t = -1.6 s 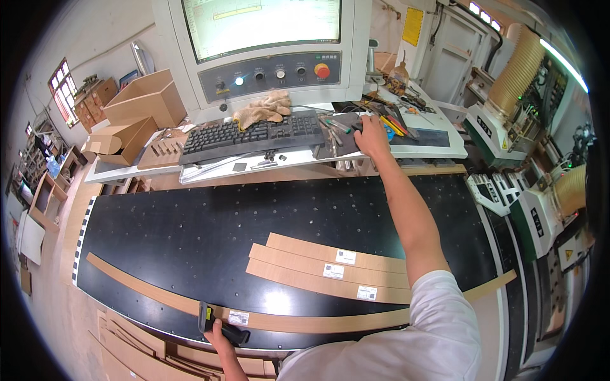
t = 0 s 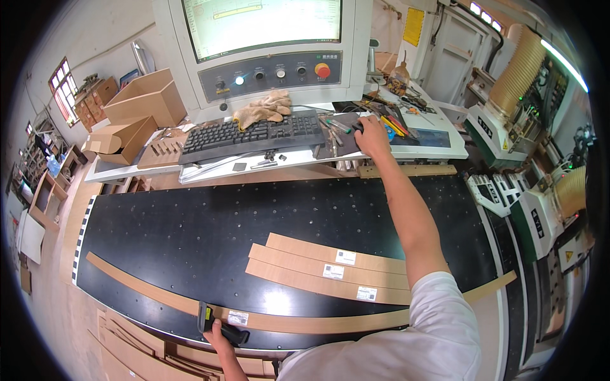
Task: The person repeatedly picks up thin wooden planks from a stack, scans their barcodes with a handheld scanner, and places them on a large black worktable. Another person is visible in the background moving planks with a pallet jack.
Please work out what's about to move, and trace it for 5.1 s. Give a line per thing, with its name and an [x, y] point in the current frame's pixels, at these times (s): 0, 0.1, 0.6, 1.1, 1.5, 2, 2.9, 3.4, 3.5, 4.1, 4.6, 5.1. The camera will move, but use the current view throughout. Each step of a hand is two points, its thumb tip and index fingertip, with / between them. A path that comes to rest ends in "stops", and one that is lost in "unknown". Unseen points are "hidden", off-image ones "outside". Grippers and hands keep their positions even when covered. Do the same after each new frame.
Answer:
black handheld barcode scanner: [218, 325] [218, 325] [218, 324] [218, 324] [234, 338] [230, 339] [225, 341] [323, 308] [315, 315] [287, 326] [277, 328] [278, 327]
short wooden plank with drilled holes: [410, 170] [410, 170] [410, 170] [410, 170] [410, 170] [410, 170] [399, 204] [346, 306] [338, 312] [335, 320] [322, 324] [325, 325]
short labeled wooden plank: [344, 257] [344, 257] [344, 257] [344, 257] [344, 257] [344, 257] [344, 257] [344, 257] [348, 257] [397, 182] [421, 170] [431, 171]
left hand: [216, 321]/[208, 314] [216, 321]/[208, 314] [217, 320]/[210, 314] [217, 320]/[212, 315] [232, 335]/[229, 331] [221, 332]/[225, 331] [216, 336]/[220, 336] [332, 307]/[323, 294] [319, 316]/[310, 305] [293, 322]/[281, 316] [281, 324]/[272, 316] [284, 323]/[275, 314]
right hand: [359, 131]/[361, 119] [359, 131]/[361, 119] [360, 132]/[360, 121] [360, 132]/[360, 121] [355, 131]/[354, 122] [361, 179]/[363, 170] [404, 210]/[399, 196] [353, 294]/[345, 271] [356, 270]/[356, 241] [410, 188]/[418, 185] [425, 175]/[440, 173] [436, 177]/[446, 176]

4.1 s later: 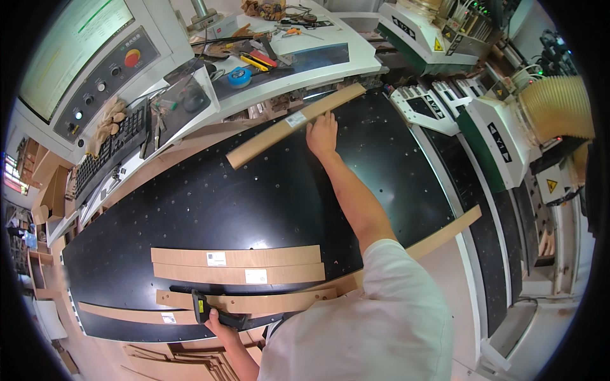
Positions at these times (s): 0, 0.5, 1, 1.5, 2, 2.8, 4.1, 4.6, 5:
black handheld barcode scanner: [212, 312] [206, 315] [204, 315] [208, 325] outside outside outside outside outside
short wooden plank with drilled holes: [243, 304] [234, 310] [235, 313] [244, 317] [243, 373] outside outside outside outside
short labeled wooden plank: [295, 121] [327, 96] [342, 94] [342, 91] hidden hidden hidden hidden hidden
left hand: [212, 310]/[206, 303] [204, 313]/[201, 304] [204, 312]/[201, 302] [208, 324]/[204, 320] outside outside outside outside outside
right hand: [309, 124]/[320, 117] [331, 102]/[353, 94] [348, 100]/[365, 95] [356, 98]/[370, 100] [298, 215]/[289, 203] outside outside outside outside

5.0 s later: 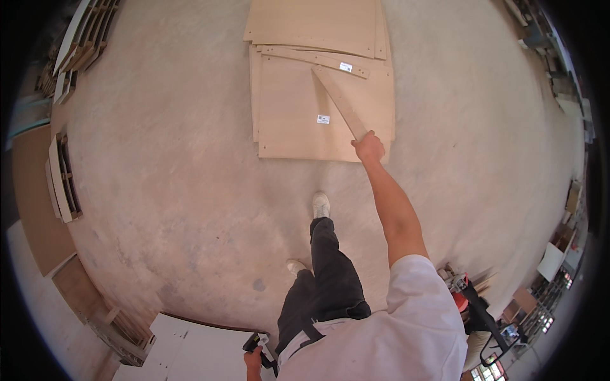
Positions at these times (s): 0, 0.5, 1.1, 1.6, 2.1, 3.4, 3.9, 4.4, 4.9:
black handheld barcode scanner: [256, 347] [249, 343] [187, 296] [197, 229] [299, 275] [334, 363] [347, 361] [354, 363] outside
short wooden plank with drilled holes: [345, 109] [344, 107] [325, 67] [325, 67] [325, 67] [325, 67] hidden hidden hidden
left hand: [260, 347]/[260, 350] [256, 343]/[256, 348] [192, 297]/[190, 300] [202, 234]/[200, 228] [297, 281]/[296, 269] [330, 366]/[332, 359] [344, 365]/[343, 359] [351, 366]/[350, 363] outside
right hand: [354, 143]/[370, 138] [370, 139]/[382, 131] [303, 145]/[321, 126] [305, 308]/[308, 311] [270, 343]/[275, 341] [263, 357]/[262, 355] [284, 378]/[282, 377] outside outside

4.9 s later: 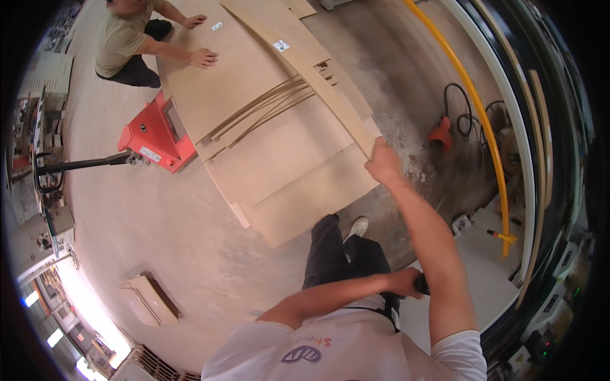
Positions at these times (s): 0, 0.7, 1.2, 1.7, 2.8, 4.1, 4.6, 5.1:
black handheld barcode scanner: [421, 284] [458, 192] [524, 224] [511, 137] [499, 107] [491, 104] stops
long labeled wooden plank: [297, 62] [467, 184] [521, 191] [512, 136] [528, 99] stops
left hand: [419, 293]/[424, 278] [464, 202]/[462, 201] [524, 237]/[529, 227] [516, 158]/[514, 147] [505, 115]/[498, 109] [497, 112]/[490, 106] stops
right hand: [368, 162]/[379, 147] [493, 291]/[504, 281] [510, 283]/[520, 278] [510, 248]/[521, 241] unknown

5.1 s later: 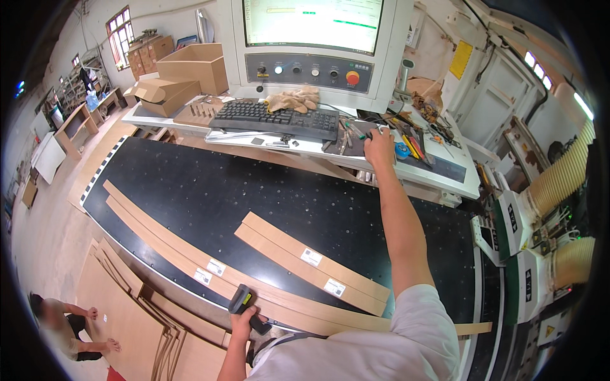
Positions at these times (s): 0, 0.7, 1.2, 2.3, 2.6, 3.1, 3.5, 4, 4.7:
black handheld barcode scanner: [245, 305] [247, 302] [285, 307] [270, 279] [293, 232] [288, 236] [288, 236] [284, 234] [277, 229]
short labeled wooden plank: [316, 260] [316, 260] [302, 262] [284, 237] stops
short labeled wooden plank: [307, 273] [307, 273] [292, 274] [283, 253] stops
very long labeled wooden plank: [262, 291] [262, 291] [267, 284] [268, 256] stops
long labeled wooden plank: [238, 296] [238, 296] [243, 293] [241, 263] stops
yellow air blow gun: [386, 345] [386, 345] [386, 345] [386, 345] [386, 343] [405, 361] [325, 379] [415, 353] outside
left hand: [253, 308]/[252, 303] [255, 307]/[255, 303] [295, 313]/[293, 302] [274, 275]/[277, 268] [300, 230]/[299, 229] [294, 235]/[288, 245] [294, 234]/[286, 247] [289, 232]/[290, 229] [282, 223]/[281, 229]
right hand: [370, 140]/[373, 131] [367, 147]/[379, 134] [311, 282]/[318, 259] [367, 347]/[371, 346] [384, 334]/[384, 335] [410, 353]/[401, 355] [340, 361]/[329, 365] [406, 341]/[396, 343] outside

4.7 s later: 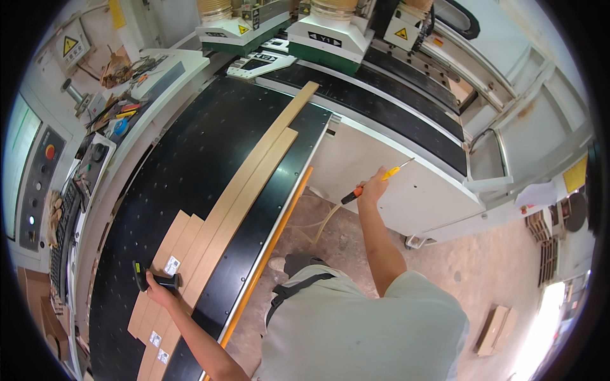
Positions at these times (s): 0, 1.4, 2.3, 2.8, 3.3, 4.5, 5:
black handheld barcode scanner: [151, 278] [155, 276] [178, 338] [212, 352] [211, 350] [194, 319] [195, 327]
short labeled wooden plank: hidden hidden [205, 84] [205, 84] [175, 124] [192, 287] [195, 289]
short labeled wooden plank: [156, 266] [156, 266] [156, 266] [156, 266] [156, 266] [159, 235] [178, 130]
yellow air blow gun: [386, 175] [279, 170] hidden hidden hidden hidden hidden
left hand: [145, 272]/[153, 274] [149, 273]/[150, 269] [169, 335]/[171, 330] [203, 354]/[207, 348] [204, 352]/[207, 349] [190, 318]/[194, 315] [191, 325]/[196, 321]
right hand: [384, 167]/[375, 172] [277, 172]/[282, 178] [326, 157]/[329, 157] [198, 140]/[191, 133] [175, 135]/[175, 122] [184, 201]/[171, 198] [183, 141]/[186, 131]

